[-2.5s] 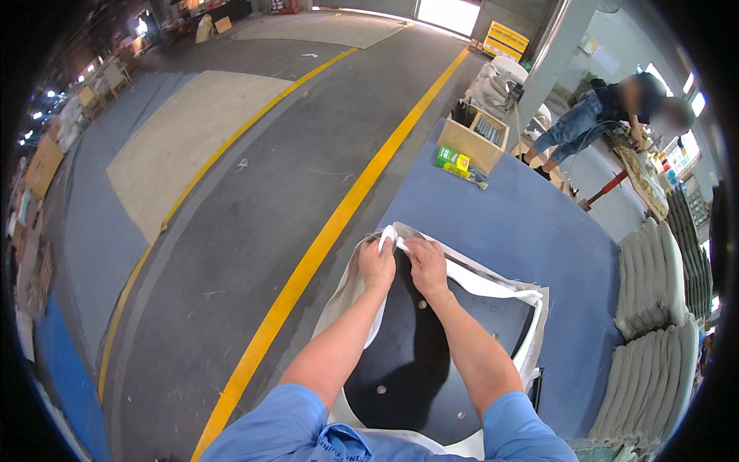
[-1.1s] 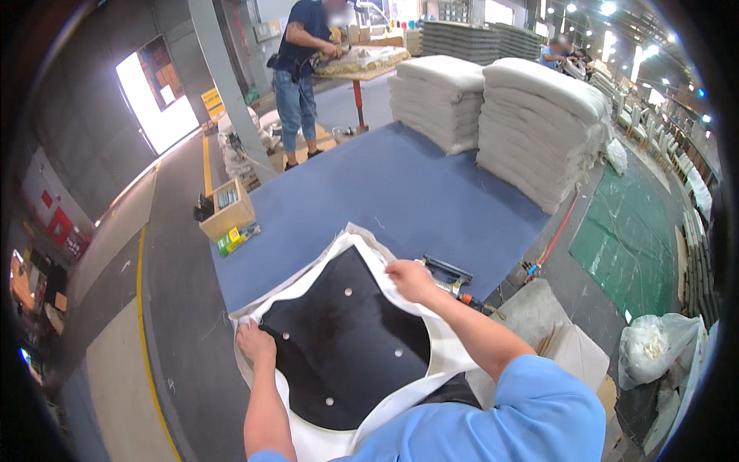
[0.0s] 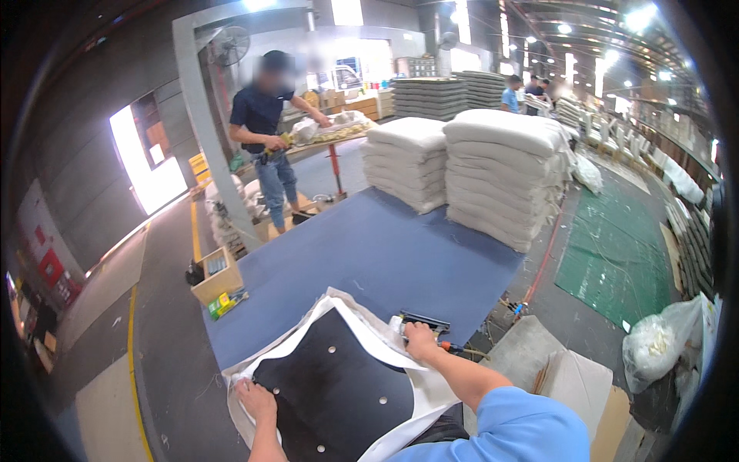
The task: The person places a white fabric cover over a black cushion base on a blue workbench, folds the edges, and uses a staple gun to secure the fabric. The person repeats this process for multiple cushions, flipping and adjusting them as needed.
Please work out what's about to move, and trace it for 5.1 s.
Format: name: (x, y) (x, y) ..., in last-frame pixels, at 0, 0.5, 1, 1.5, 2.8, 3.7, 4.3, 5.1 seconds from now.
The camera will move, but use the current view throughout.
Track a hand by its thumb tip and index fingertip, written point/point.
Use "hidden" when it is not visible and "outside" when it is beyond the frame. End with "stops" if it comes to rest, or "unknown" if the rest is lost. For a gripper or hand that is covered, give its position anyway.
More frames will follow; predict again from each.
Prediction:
silver pneumatic staple gun: (418, 329) (405, 298) (288, 321) (248, 362) (390, 293) (439, 322) stops
left hand: (258, 382)/(244, 375) (258, 384)/(245, 377) (263, 384)/(253, 378) (263, 386)/(253, 378) (258, 388)/(250, 380) (312, 330)/(305, 317) (324, 310)/(320, 311) (328, 306)/(326, 304)
right hand: (408, 344)/(409, 330) (408, 310)/(410, 293) (284, 329)/(285, 323) (246, 372)/(249, 367) (393, 306)/(384, 280) (336, 318)/(345, 300) (336, 309)/(337, 306) (342, 304)/(342, 302)

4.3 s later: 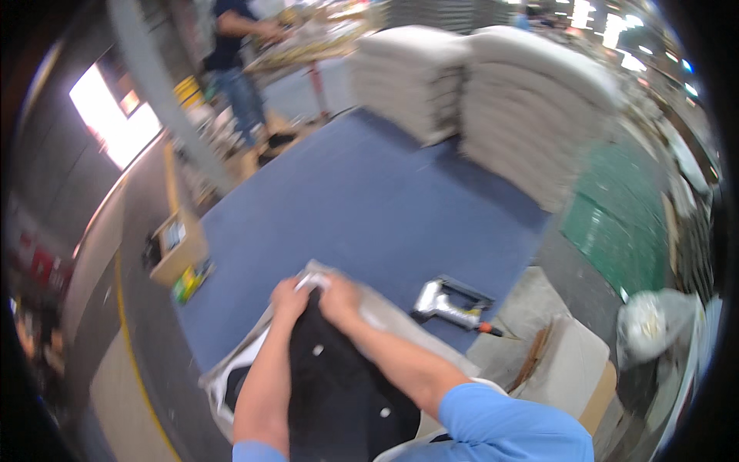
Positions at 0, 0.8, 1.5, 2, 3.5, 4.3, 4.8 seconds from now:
black cushion base with white fabric cover: (326, 387) (327, 404) (330, 395) (329, 399) (325, 395) (316, 412) (314, 402)
silver pneumatic staple gun: (451, 305) (451, 305) (451, 305) (448, 297) (437, 287) (462, 315) hidden
left hand: (307, 285)/(303, 284) (311, 282)/(309, 278) (324, 290)/(323, 285) (335, 308)/(327, 290) (332, 316)/(326, 299) (226, 435)/(213, 426) (219, 379)/(220, 375)
right hand: (322, 285)/(323, 279) (329, 280)/(328, 276) (322, 338)/(318, 319) (447, 312)/(450, 298) (447, 291)/(434, 258) (388, 307)/(378, 286) (223, 368)/(211, 357)

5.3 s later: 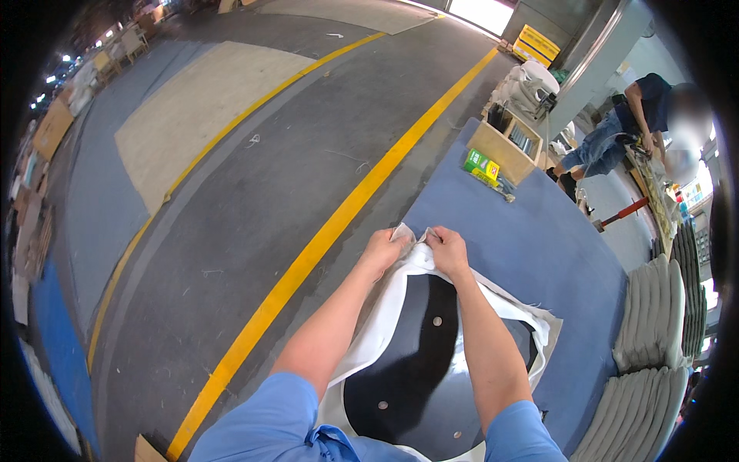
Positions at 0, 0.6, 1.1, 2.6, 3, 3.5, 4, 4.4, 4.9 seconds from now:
right hand: (429, 235)/(429, 235) (425, 245)/(432, 253) (417, 252)/(421, 258) (432, 239)/(420, 234) (428, 238)/(421, 236) (427, 235)/(423, 237) (411, 236)/(421, 238) (408, 246)/(422, 237) (421, 239)/(426, 232)

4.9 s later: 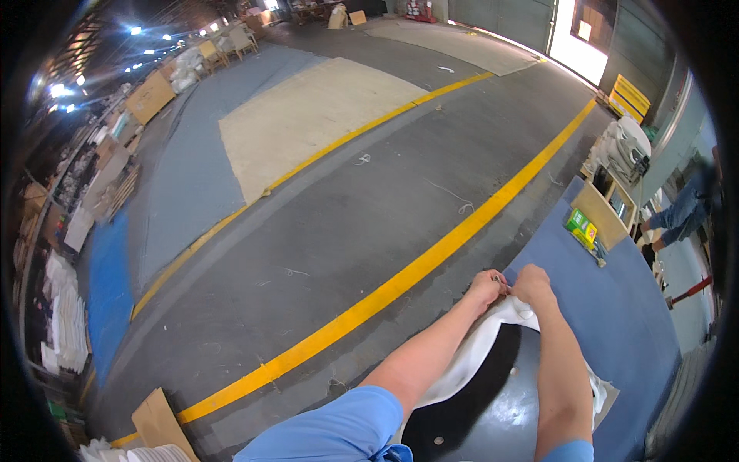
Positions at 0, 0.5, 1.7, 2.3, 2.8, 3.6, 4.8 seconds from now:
left hand: (511, 289)/(508, 281) (511, 288)/(507, 287) (504, 292)/(504, 292) (504, 294)/(504, 294) (504, 295)/(503, 296) (500, 305)/(505, 301) (498, 312)/(504, 305)
right hand: (515, 288)/(521, 282) (518, 288)/(515, 286) (512, 299)/(511, 293) (510, 298)/(511, 293) (511, 298)/(511, 293) (523, 310)/(519, 302) (524, 312)/(514, 301)

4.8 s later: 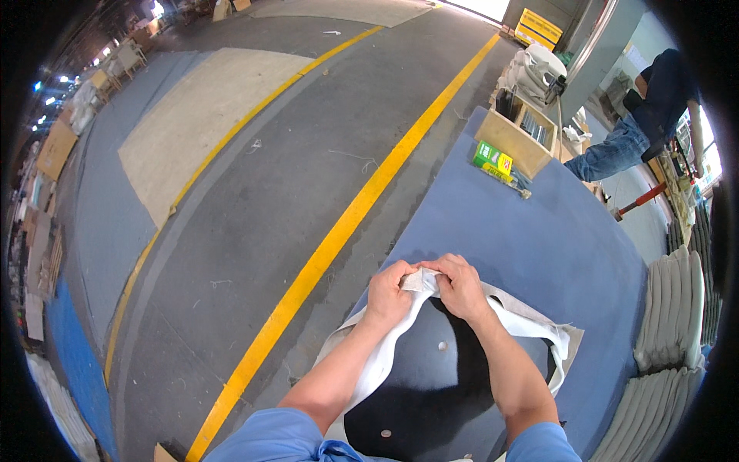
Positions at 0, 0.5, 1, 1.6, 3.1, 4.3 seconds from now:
left hand: (410, 281)/(415, 272) (416, 286)/(419, 274) (409, 286)/(419, 267) (404, 289)/(420, 271) (424, 261)/(424, 268) (415, 265)/(417, 262)
right hand: (441, 275)/(426, 265) (443, 280)/(432, 273) (443, 278)/(435, 274) (443, 279)/(427, 267) (437, 283)/(429, 284) (430, 260)/(428, 259)

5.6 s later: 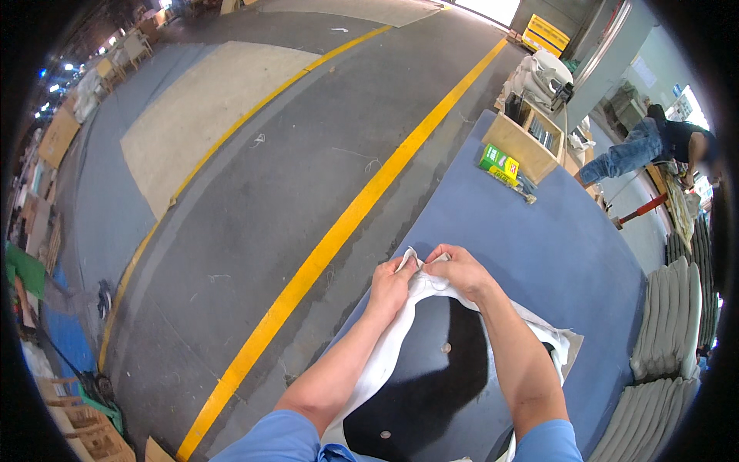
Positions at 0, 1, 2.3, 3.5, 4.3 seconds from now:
left hand: (415, 258)/(419, 266) (417, 258)/(422, 267) (416, 278)/(424, 270) (419, 258)/(428, 262) (412, 250)/(405, 254)
right hand: (424, 269)/(425, 263) (434, 268)/(430, 267) (442, 280)/(438, 273) (442, 284)/(444, 285) (464, 328)/(467, 315)

